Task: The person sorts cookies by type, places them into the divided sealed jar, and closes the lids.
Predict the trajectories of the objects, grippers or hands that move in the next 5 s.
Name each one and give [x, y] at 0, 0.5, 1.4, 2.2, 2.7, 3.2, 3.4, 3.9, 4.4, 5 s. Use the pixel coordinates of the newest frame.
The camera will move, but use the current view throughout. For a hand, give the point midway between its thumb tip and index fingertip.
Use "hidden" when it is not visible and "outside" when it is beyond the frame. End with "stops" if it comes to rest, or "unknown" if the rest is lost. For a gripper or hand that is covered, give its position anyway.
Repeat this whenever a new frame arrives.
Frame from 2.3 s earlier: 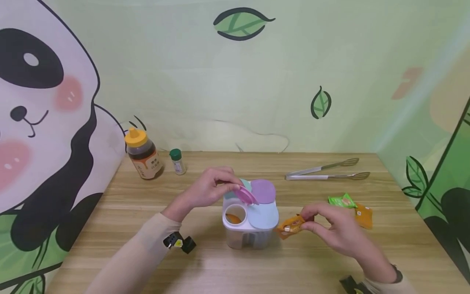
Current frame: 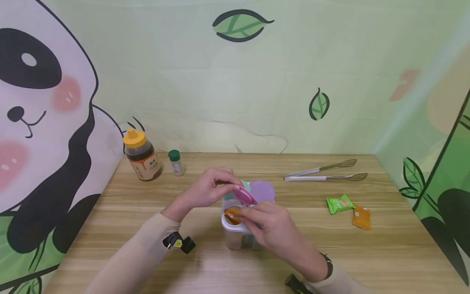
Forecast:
right hand: [234, 212] [232, 215] [237, 215] [234, 220] [248, 209] [265, 199] [274, 197] [287, 192] [299, 191] [313, 190]

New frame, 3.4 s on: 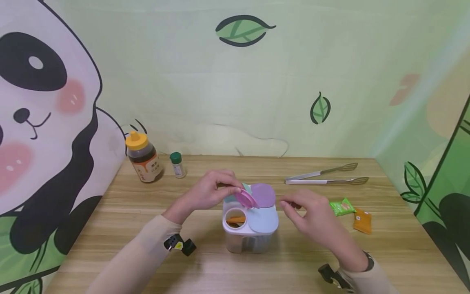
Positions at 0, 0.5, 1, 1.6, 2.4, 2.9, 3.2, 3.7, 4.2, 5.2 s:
right hand: [275, 199] [288, 195] [301, 194] [314, 193] [329, 196] [332, 199] [337, 203] [346, 207] [348, 213] [346, 217]

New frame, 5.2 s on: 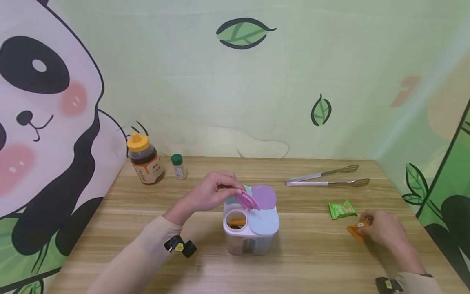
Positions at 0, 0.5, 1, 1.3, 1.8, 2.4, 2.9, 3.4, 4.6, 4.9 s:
orange cookie packet: [358, 230] [354, 228] [347, 221] [338, 216] [328, 211] [317, 208] [307, 208] [298, 207] [260, 219] [252, 219]
right hand: [347, 219] [346, 216] [337, 216] [329, 211] [321, 203] [313, 202] [306, 204] [300, 205] [264, 212] [257, 211]

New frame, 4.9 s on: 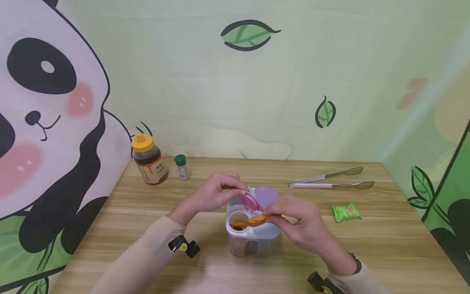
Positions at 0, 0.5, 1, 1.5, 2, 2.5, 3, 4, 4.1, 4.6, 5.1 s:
orange cookie packet: [256, 220] [243, 220] [240, 219] [238, 219] [235, 219] hidden hidden [242, 222] stops
pink jar lid flap: [249, 201] [249, 200] [249, 200] [249, 200] [248, 200] [251, 201] [252, 201] [249, 203] [249, 204] [250, 206] [247, 211]
left hand: [244, 191] [244, 191] [244, 191] [243, 191] [244, 191] [245, 191] [245, 191] [243, 194] [242, 195] [243, 196] [239, 202]
right hand: [261, 212] [248, 211] [245, 210] [241, 214] [242, 216] [238, 217] [238, 223] [255, 208] [258, 206] [278, 195] [296, 190]

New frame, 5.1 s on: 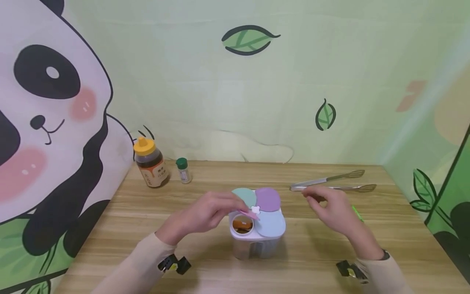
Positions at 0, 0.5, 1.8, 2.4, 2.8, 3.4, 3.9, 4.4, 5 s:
green cookie packet: [357, 213] hidden [339, 216] [341, 217] [342, 217] [340, 218] [342, 219] [338, 219] [329, 211]
pink jar lid flap: [248, 214] [245, 218] [244, 223] stops
left hand: [240, 205] [236, 215] [235, 226] [237, 228] [241, 224] [254, 200] [262, 192] stops
right hand: [297, 192] [310, 195] [326, 204] [333, 208] [333, 208] [329, 209] [331, 212] [329, 213] [316, 203]

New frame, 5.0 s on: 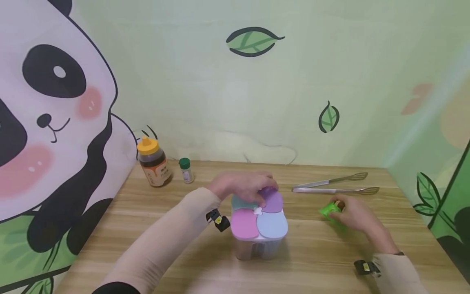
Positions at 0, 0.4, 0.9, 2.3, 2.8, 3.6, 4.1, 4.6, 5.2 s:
green cookie packet: [332, 213] [327, 208] [324, 204] [292, 190] [284, 189] [276, 188] [278, 193] [277, 196] hidden
purple jar lid flap: [271, 200] [271, 197] [267, 195] stops
right hand: [318, 205] [313, 195] [312, 195] [290, 183] [279, 180] [272, 180] [273, 187] [270, 196] [268, 199]

